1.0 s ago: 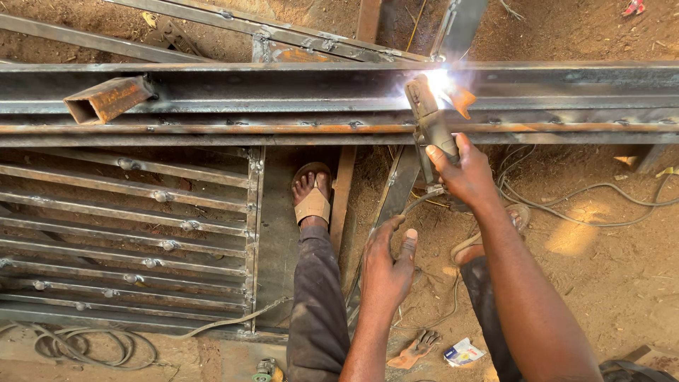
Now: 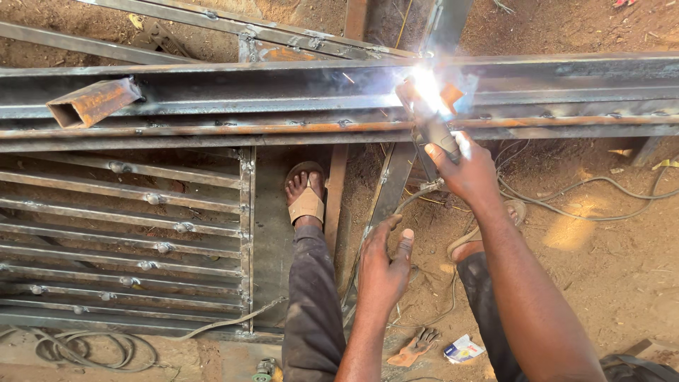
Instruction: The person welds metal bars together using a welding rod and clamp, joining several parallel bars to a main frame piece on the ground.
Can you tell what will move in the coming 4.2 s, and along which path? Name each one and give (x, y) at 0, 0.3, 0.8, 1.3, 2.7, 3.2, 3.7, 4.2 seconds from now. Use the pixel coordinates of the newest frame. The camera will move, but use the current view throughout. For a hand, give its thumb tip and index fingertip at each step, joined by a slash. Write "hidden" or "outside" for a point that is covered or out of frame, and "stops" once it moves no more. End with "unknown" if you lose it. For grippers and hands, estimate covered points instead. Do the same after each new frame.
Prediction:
welding electrode holder clamp: (433, 125) (437, 127) (432, 122) (434, 120) (598, 56) (549, 265) (513, 276) (517, 246)
grey welding cable: (405, 204) (408, 203) (409, 201) (409, 201) (463, 207) (462, 202) (448, 230) (429, 226)
left hand: (411, 235)/(394, 216) (412, 235)/(396, 217) (413, 236)/(397, 217) (413, 235)/(400, 216) (447, 241)/(434, 212) (445, 235)/(431, 214) (426, 249)/(416, 232) (442, 303)/(436, 291)
right hand: (428, 149)/(446, 143) (430, 149)/(451, 140) (429, 148)/(443, 142) (435, 147)/(445, 148) (575, 88)/(614, 84) (543, 270)/(531, 264) (508, 286)/(502, 272) (512, 254)/(507, 245)

